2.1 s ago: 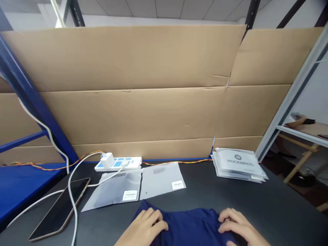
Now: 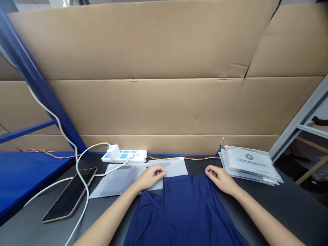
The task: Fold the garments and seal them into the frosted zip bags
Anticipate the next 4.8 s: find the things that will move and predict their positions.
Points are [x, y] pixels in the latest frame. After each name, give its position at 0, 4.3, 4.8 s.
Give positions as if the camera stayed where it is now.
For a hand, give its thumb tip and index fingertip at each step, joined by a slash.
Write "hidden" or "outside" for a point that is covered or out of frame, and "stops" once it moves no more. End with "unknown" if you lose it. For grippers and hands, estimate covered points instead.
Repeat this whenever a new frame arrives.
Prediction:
navy blue garment: [186, 213] [201, 220] [198, 181]
frosted zip bag: [169, 168] [169, 168] [164, 207]
left hand: [166, 172]/[166, 177] [181, 196]/[187, 198] [160, 222]/[171, 175]
right hand: [206, 172]/[207, 176] [212, 228]/[211, 227] [206, 182]/[206, 177]

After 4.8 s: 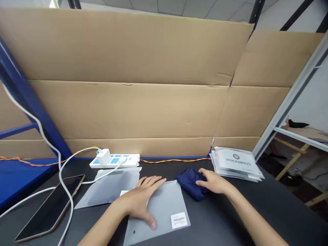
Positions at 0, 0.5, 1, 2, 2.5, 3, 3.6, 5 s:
navy blue garment: [192, 183] [197, 180] [181, 181] [186, 191] [186, 197] [183, 200] [189, 216] [178, 210]
frosted zip bag: [160, 210] [160, 221] [172, 226] [176, 229] [174, 231] [167, 229] [170, 234] [171, 230]
left hand: [155, 228]/[166, 179] [163, 194]/[165, 195] [173, 199]/[175, 201] [182, 207]/[172, 200] [180, 201]/[175, 204] [165, 198]/[163, 195] [172, 200]/[170, 201] [164, 205]/[162, 200]
right hand: [200, 184]/[200, 179] [201, 175]/[202, 174] [189, 184]/[188, 181] [191, 198]/[188, 190] [192, 209]/[185, 197] [192, 210]/[185, 198] [198, 223]/[185, 209] [182, 208]/[183, 201]

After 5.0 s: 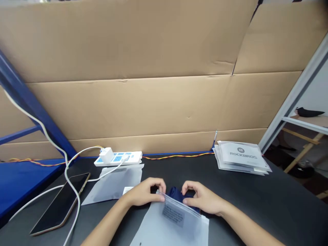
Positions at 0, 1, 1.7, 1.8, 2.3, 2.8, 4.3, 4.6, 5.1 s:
navy blue garment: [179, 205] [177, 223] [174, 232] [174, 233] [190, 203] [174, 199] [239, 155] stops
frosted zip bag: [172, 224] [177, 225] [172, 230] [172, 230] [191, 202] [173, 198] [241, 155] stops
left hand: [165, 200]/[163, 195] [165, 210]/[156, 204] [179, 198]/[179, 202] [182, 202]/[178, 204] [169, 195]/[167, 195] [164, 174]/[161, 182] [167, 196]/[172, 189] stops
right hand: [183, 203]/[185, 196] [185, 201]/[183, 210] [181, 204]/[179, 190] [178, 203]/[178, 190] [201, 167]/[205, 168] [187, 195]/[173, 182] [182, 177]/[177, 174] stops

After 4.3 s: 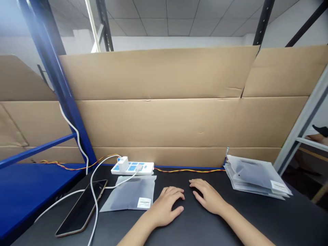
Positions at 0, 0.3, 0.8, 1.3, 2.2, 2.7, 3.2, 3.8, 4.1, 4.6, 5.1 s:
navy blue garment: [130, 193] [130, 193] [130, 193] [130, 193] [130, 193] [143, 210] [164, 219] [177, 218] [173, 213] [185, 228] [208, 180]
frosted zip bag: [130, 194] [130, 194] [130, 194] [130, 194] [130, 194] [145, 211] [164, 219] [177, 217] [173, 212] [184, 225] [171, 206]
left hand: [182, 210]/[186, 202] [182, 210]/[187, 202] [182, 209]/[187, 201] [182, 208]/[187, 201] [162, 181]/[167, 180] [170, 193]/[169, 195] [162, 183]/[160, 187] [169, 181]/[167, 186] [163, 175]/[162, 180] [179, 187]/[180, 192] [161, 178]/[162, 173]
right hand: [195, 192]/[190, 187] [195, 192]/[190, 188] [196, 192]/[190, 189] [196, 193]/[191, 188] [196, 193]/[191, 188] [190, 200]/[186, 195] [188, 208]/[185, 208] [190, 205]/[200, 213] [192, 199]/[189, 200] [188, 220]/[188, 219] [213, 176]/[213, 177]

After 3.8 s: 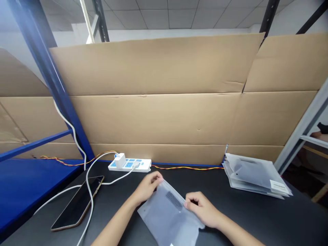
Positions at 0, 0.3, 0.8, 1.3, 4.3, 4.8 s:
navy blue garment: [169, 217] [166, 213] [176, 227] [203, 179] [187, 239] [191, 244]
frosted zip bag: [169, 216] [166, 211] [177, 225] [165, 204] [167, 180] [167, 180]
left hand: [164, 180]/[162, 184] [158, 173]/[157, 179] [174, 185]/[174, 191] [155, 176]/[157, 171] [142, 228]/[147, 216] unknown
right hand: [184, 204]/[193, 213] [186, 198]/[183, 199] [181, 220]/[181, 218] [209, 174]/[209, 176] [231, 231]/[229, 228] unknown

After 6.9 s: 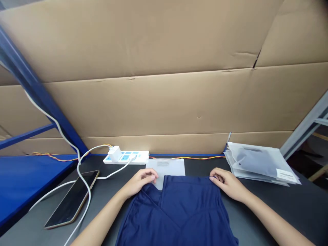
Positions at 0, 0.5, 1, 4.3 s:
left hand: [157, 176]/[158, 179] [157, 177]/[158, 181] [156, 169]/[158, 178] unknown

